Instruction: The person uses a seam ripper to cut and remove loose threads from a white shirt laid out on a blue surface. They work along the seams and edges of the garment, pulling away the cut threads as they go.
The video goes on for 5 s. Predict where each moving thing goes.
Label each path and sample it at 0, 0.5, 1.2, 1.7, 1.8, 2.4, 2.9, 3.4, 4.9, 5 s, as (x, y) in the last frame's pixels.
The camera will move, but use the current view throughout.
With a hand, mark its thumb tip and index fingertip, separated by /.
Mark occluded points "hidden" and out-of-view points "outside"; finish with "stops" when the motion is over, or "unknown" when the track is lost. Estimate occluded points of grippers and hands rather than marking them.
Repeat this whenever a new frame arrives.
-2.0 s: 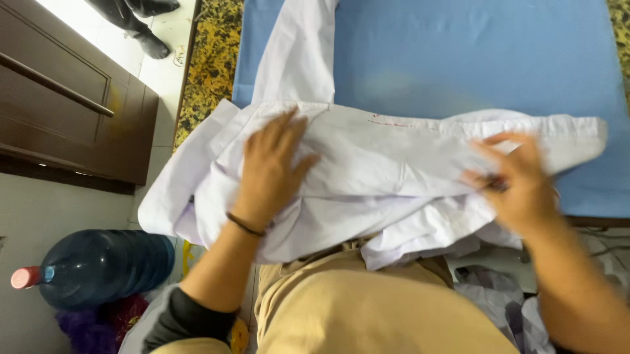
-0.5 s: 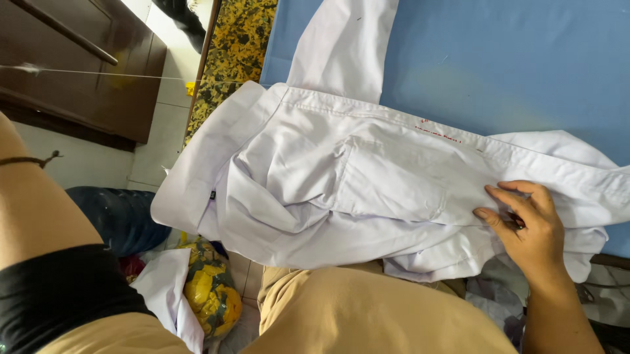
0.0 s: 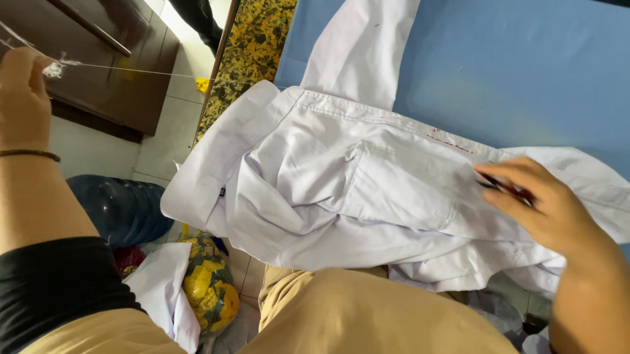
white shirt: (374, 182) (352, 183) (380, 194) (383, 196) (381, 196) (377, 197) stops
black thread snips: (506, 188) (319, 85) (392, 129) (394, 137) (394, 135) (368, 115) (369, 120) (374, 121) (362, 125) (359, 123)
long tangled white thread: (59, 67) hidden hidden hidden hidden hidden hidden hidden (277, 88) (278, 88)
right hand: (484, 198)/(473, 170) (301, 104)/(306, 81) (351, 142)/(352, 126) (354, 148)/(357, 137) (361, 145)/(358, 123) (346, 117)/(343, 109) (346, 118)/(350, 120) (340, 117)/(347, 122) (359, 127)/(360, 110) (355, 125)/(359, 113)

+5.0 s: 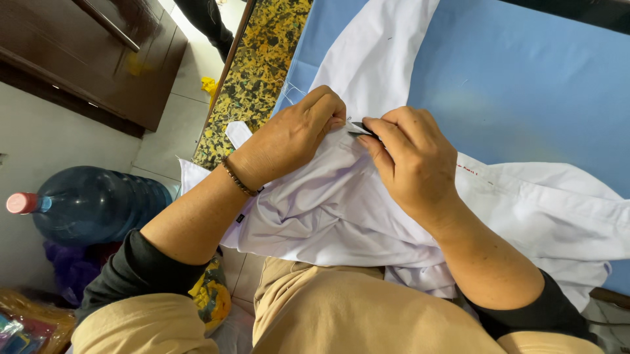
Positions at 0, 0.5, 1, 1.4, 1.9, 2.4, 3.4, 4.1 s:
black thread snips: (368, 131) (377, 141) (386, 146) (382, 148) (388, 147) (383, 148) (385, 150) (383, 155)
long tangled white thread: (292, 92) (293, 87) (244, 82) (243, 117) (218, 118) (190, 119) (184, 106) hidden
left hand: (342, 118)/(332, 123) (345, 120)/(344, 105) (172, 64)/(180, 58) (159, 105)/(163, 101) (272, 96)/(269, 95) (185, 101)/(160, 64) (163, 96)/(172, 83) (286, 151)/(299, 95)
right hand: (364, 132)/(368, 122) (343, 155)/(359, 125) (353, 154)/(362, 147) (351, 153)/(359, 145) (355, 153)/(364, 143) (352, 154)/(361, 145) (354, 156)/(361, 150) (355, 164)/(357, 152)

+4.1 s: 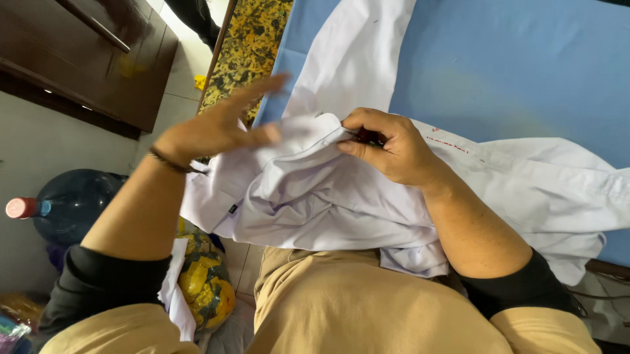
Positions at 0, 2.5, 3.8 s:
white shirt: (374, 192) (438, 116) (382, 104)
black thread snips: (368, 137) hidden (366, 175)
left hand: (271, 138)/(283, 83) (222, 156)/(243, 162) (242, 175)/(245, 175)
right hand: (341, 148)/(342, 135) outside/(625, 205) (345, 171)/(340, 168)

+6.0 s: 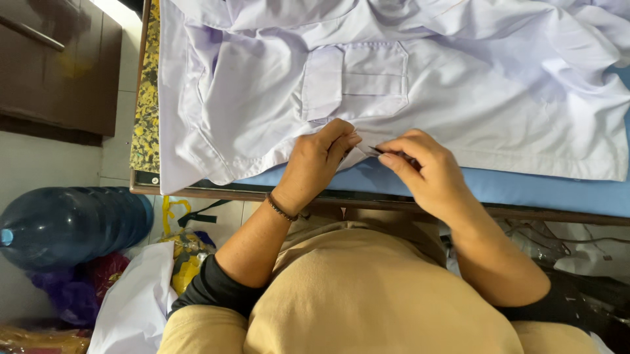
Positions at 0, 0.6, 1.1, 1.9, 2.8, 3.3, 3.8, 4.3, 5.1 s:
white shirt: (389, 84) (386, 82) (390, 82) (393, 79) (374, 99) (368, 118) (371, 106) (371, 91) (378, 56)
black thread snips: (396, 155) (377, 153) (384, 157) (507, 179) (581, 227) (622, 253) (525, 108) (519, 82) (505, 90)
left hand: (355, 138)/(354, 138) (357, 139)/(354, 141) (359, 140)/(356, 147) (259, 151)/(263, 147) (219, 187)/(216, 172) (258, 214)/(258, 206) (372, 149)/(369, 90) (365, 150)/(358, 90) (482, 80)/(481, 82)
right hand: (385, 150)/(379, 144) (366, 150)/(368, 152) (367, 154)/(370, 156) (487, 172)/(493, 164) outside (576, 256)/(582, 239) (498, 104)/(511, 88) (493, 83)/(496, 91) (510, 87)/(499, 78)

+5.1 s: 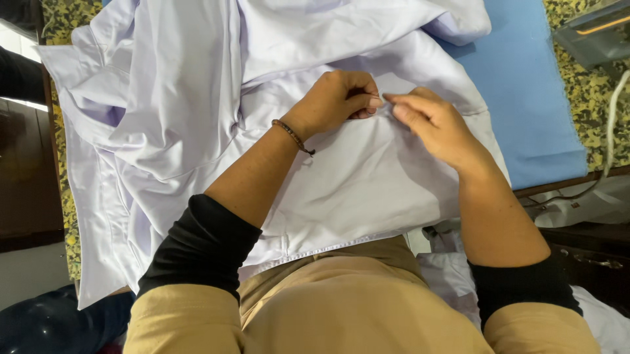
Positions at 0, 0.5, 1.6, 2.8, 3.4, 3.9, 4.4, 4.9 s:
white shirt: (276, 108) (274, 113) (264, 131) (259, 134) (258, 134) (250, 126) (296, 142) (283, 151)
black thread snips: (398, 108) (390, 116) (408, 121) (355, 127) (359, 127) (366, 133) (394, 131) (409, 136)
left hand: (375, 104)/(374, 107) (377, 100)/(374, 104) (333, 127)/(330, 128) (329, 117)/(329, 121) (329, 119)/(330, 123) (307, 136)/(307, 142) (39, 239)/(23, 211) (222, 203)/(192, 161)
right hand: (399, 106)/(389, 98) (386, 118)/(385, 118) (388, 128)/(399, 116) (344, 128)/(346, 127) (340, 129)/(343, 136) (350, 142)/(353, 122) (376, 134)/(383, 120) (393, 146)/(403, 122)

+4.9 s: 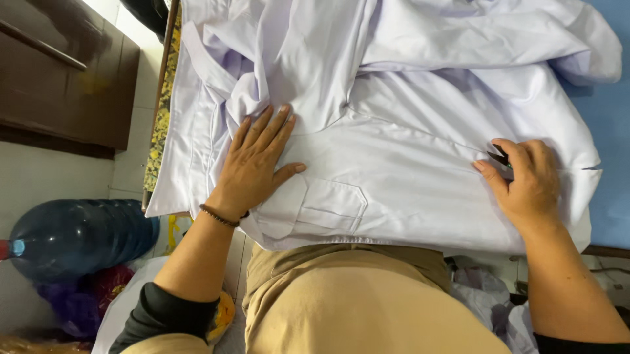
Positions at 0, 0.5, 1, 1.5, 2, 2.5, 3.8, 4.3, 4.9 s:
white shirt: (374, 133) (375, 130) (370, 126) (350, 138) (345, 140) (346, 133) (327, 113) (328, 128) (343, 121)
black thread snips: (500, 157) (507, 158) (489, 136) (353, 102) (356, 106) (362, 106) (333, 126) (303, 64) (471, 70)
left hand: (305, 162)/(294, 114) (351, 116)/(355, 99) (336, 97)/(333, 104) (335, 93)/(336, 98) (325, 90)/(326, 90) (314, 122)/(312, 120) (185, 74)/(193, 97) (227, 139)/(213, 118) (243, 152)/(208, 117)
right hand: (479, 162)/(499, 142) (481, 162)/(503, 144) (483, 145)/(481, 121) (352, 105)/(357, 99) (352, 106)/(357, 101) (352, 107)/(359, 101) (321, 137)/(331, 115) (313, 56)/(282, 32) (443, 64)/(453, 67)

